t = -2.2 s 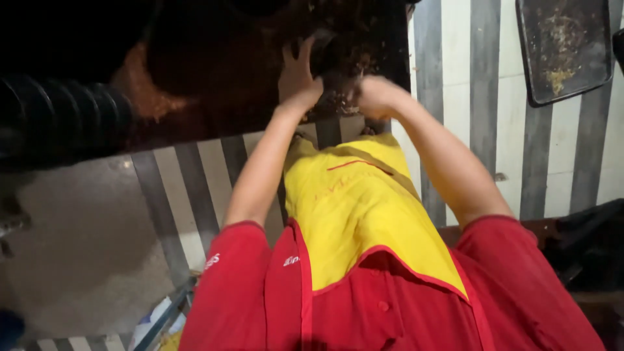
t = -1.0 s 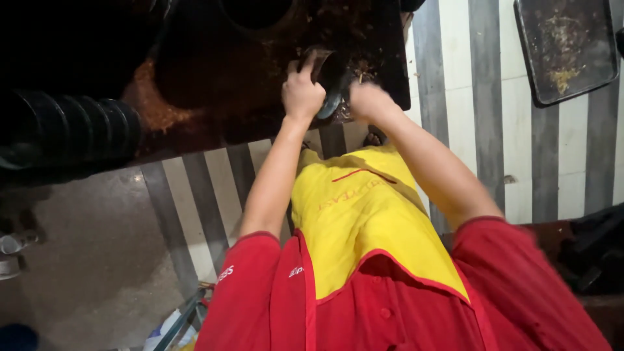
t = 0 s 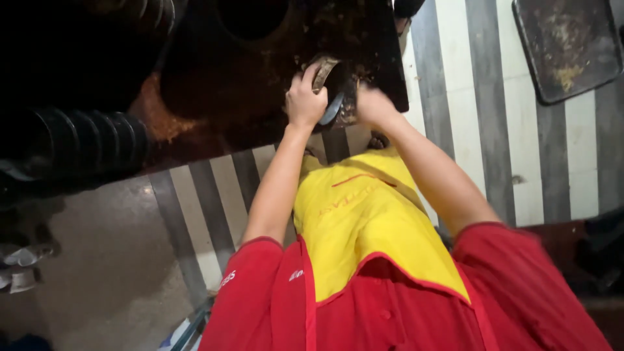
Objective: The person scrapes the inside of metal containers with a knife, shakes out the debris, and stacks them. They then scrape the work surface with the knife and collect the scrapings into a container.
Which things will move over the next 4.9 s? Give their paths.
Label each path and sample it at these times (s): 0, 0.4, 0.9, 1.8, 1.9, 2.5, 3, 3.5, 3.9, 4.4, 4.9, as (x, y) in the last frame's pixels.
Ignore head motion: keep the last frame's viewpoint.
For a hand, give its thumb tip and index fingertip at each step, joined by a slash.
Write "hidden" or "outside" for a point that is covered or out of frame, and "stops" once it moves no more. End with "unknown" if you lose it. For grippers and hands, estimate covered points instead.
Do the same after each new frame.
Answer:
flat steel knife: (355, 88) (384, 62) (347, 85) (355, 78) (344, 86) (356, 81) (341, 72) (354, 75) (378, 61) (336, 114) (362, 106)
round dark metal tin: (328, 91) (333, 70) (318, 79) (308, 83) (302, 84) (302, 88) (318, 83) (321, 83) (345, 68) (311, 78) (189, 95)
left hand: (319, 84)/(316, 61) (329, 84)/(301, 52) (329, 89)/(296, 33) (315, 96)/(291, 48) (311, 96)/(292, 52) (303, 85)/(296, 61) (301, 86)/(299, 51) (308, 84)/(303, 53) (324, 90)/(313, 63) (270, 90)/(272, 85) (185, 101)/(173, 107)
right hand: (361, 107)/(362, 93) (365, 75)/(369, 74) (360, 95)/(361, 89) (374, 100)/(371, 87) (366, 104)/(365, 93) (366, 99)/(367, 92) (351, 104)/(349, 91) (367, 113)/(367, 97) (373, 74)/(375, 75) (348, 108)/(346, 114) (363, 117)/(361, 121)

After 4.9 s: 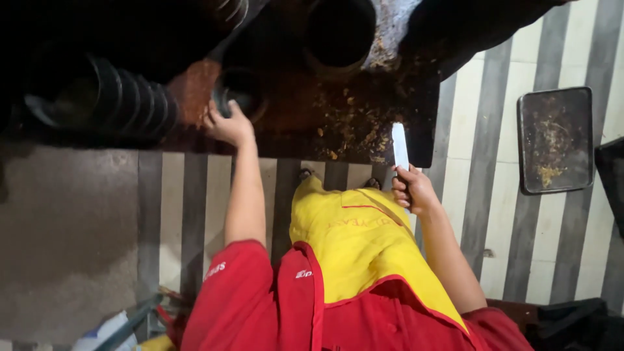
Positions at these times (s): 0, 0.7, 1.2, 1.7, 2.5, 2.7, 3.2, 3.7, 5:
flat steel knife: (401, 156) (375, 141) (371, 151) (371, 145) (388, 129) (377, 151) (386, 135) (380, 155) (423, 116)
round dark metal tin: (340, 34) (363, 120) (366, 122) (361, 124) (372, 127) (373, 125) (371, 127) (366, 137) (394, 111)
left hand: (236, 99)/(221, 100) (360, 123)/(365, 85) (357, 117)/(365, 90) (356, 109)/(354, 89) (364, 120)/(370, 92) (362, 124)/(370, 96) (365, 123)/(363, 91) (367, 123)/(358, 100) (380, 127)/(368, 118)
right hand: (399, 166)/(396, 169) (387, 151)/(388, 139) (381, 158)/(382, 150) (378, 155)/(380, 149) (385, 158)/(384, 152) (389, 157)/(389, 152) (387, 162)/(388, 157) (384, 165)/(386, 159) (422, 126)/(423, 130)

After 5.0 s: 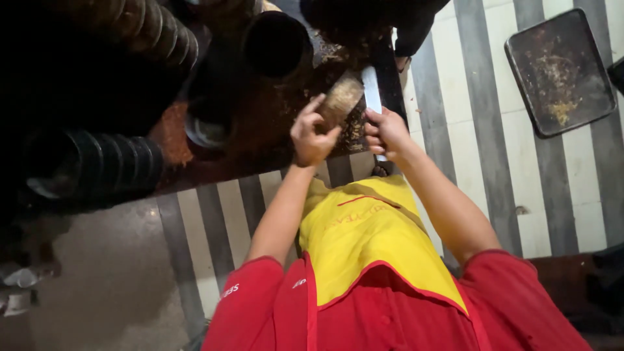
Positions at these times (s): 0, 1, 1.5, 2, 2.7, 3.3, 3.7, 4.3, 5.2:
flat steel knife: (372, 99) (349, 143) (360, 140) (344, 135) (346, 143) (348, 129) (348, 116) (348, 142) (358, 122)
round dark metal tin: (339, 103) (204, 125) stops
round dark metal tin: (276, 45) (276, 45) (271, 52) (322, 120) (326, 134) (327, 119) (329, 122) (326, 122) (328, 110)
left hand: (331, 123)/(313, 118) (180, 139)/(182, 145) (270, 73)/(246, 70) (314, 115)/(313, 88) (327, 130)/(313, 103) (319, 128)/(313, 97) (316, 116)/(313, 96) (318, 109)/(307, 93) (331, 124)/(312, 90)
right hand: (374, 109)/(377, 113) (348, 155)/(352, 157) (360, 158)/(362, 158) (352, 134)/(353, 127) (357, 144)/(358, 135) (353, 146)/(355, 136) (354, 145)/(357, 135) (362, 142)/(361, 137) (370, 129)/(375, 127)

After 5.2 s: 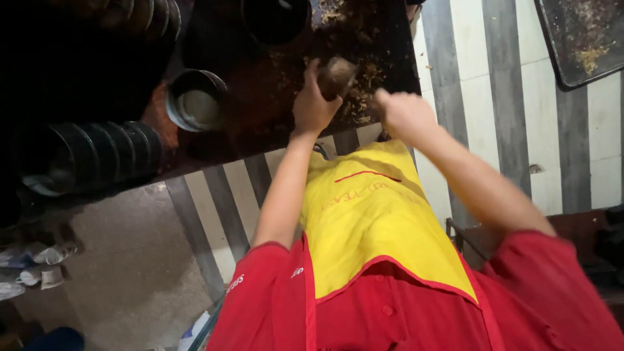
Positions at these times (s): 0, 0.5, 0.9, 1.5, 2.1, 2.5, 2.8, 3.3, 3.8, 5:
flat steel knife: (369, 96) (383, 84) (374, 75) (358, 87) (344, 119) (387, 56) (347, 68) (394, 99) (383, 105) (371, 89)
round dark metal tin: (334, 83) (331, 87) (327, 91) (328, 95) (323, 88) (314, 67) (295, 83) (186, 97) stops
round dark metal tin: (276, 18) (276, 18) (276, 18) (276, 18) (276, 18) (276, 18) (276, 18) (276, 18) (295, 62) (337, 70)
left hand: (339, 98)/(315, 61) (325, 100)/(317, 60) (318, 103)/(318, 49) (319, 80)/(319, 53) (311, 82)/(294, 65) (321, 91)/(300, 79) (269, 89)/(253, 82) (173, 96)/(155, 94) (276, 57)/(252, 45) (337, 62)/(334, 35)
right hand: (383, 103)/(388, 99) (393, 96)/(394, 87) (388, 88)/(386, 81) (369, 106)/(369, 99) (363, 113)/(365, 108) (365, 71)/(368, 76) (351, 77)/(352, 83) (390, 112)/(388, 119) (386, 120)/(390, 117) (374, 106)/(380, 101)

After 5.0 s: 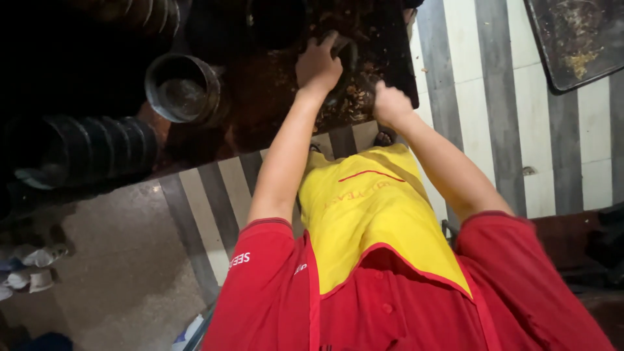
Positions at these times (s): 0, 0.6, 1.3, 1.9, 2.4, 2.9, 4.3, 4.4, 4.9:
flat steel knife: (370, 86) (355, 108) (357, 111) (355, 114) (360, 102) (369, 89) (335, 94) (332, 98) (366, 89)
round dark metal tin: (336, 66) (332, 86) (336, 85) (339, 88) (339, 91) (341, 92) (298, 53) (298, 55) (166, 88)
left hand: (335, 58)/(333, 32) (322, 75)/(322, 48) (321, 78)/(322, 50) (326, 71)/(333, 45) (333, 76)/(323, 52) (339, 83)/(321, 57) (260, 65)/(265, 61) (255, 68)/(260, 65) (142, 103)/(142, 104)
right hand: (373, 103)/(378, 98) (358, 107)/(366, 103) (369, 117)/(372, 101) (367, 113)/(365, 101) (364, 112)/(370, 101) (367, 115)/(379, 95) (346, 94)/(342, 103) (340, 102)/(337, 112) (375, 101)/(371, 109)

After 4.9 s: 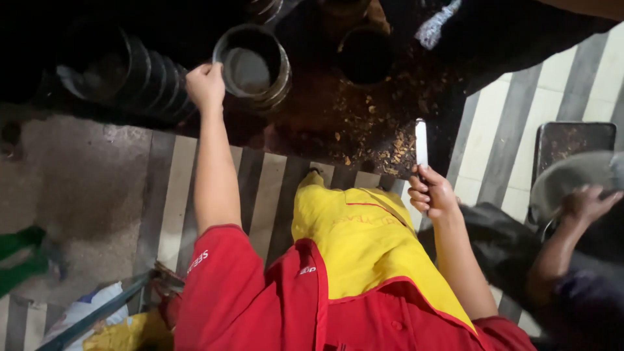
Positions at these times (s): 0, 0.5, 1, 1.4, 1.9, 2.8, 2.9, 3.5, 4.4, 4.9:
flat steel knife: (421, 152) (430, 167) (402, 130) (411, 132) (416, 136) (411, 130) (393, 150) (402, 145) (412, 128) (410, 133)
round dark metal tin: (366, 56) (361, 53) (374, 114) (391, 115) (398, 114) (389, 123) (392, 131) (394, 125) (388, 132) (382, 136)
left hand: (220, 64)/(217, 64) (355, 67)/(336, 74) (381, 103)/(376, 93) (393, 102)/(404, 87) (402, 100)/(417, 86) (378, 123)/(395, 94) (389, 129)/(387, 97) (382, 121)/(398, 94) (390, 116)/(392, 97) (390, 129)/(392, 105)
right hand: (424, 165)/(418, 170) (425, 180)/(419, 185) (409, 149)/(412, 140) (409, 151)/(411, 147) (409, 158)/(412, 150) (400, 156)/(412, 144) (402, 163)/(406, 152) (400, 164)/(402, 158) (412, 156)/(419, 147) (403, 163)/(410, 153)

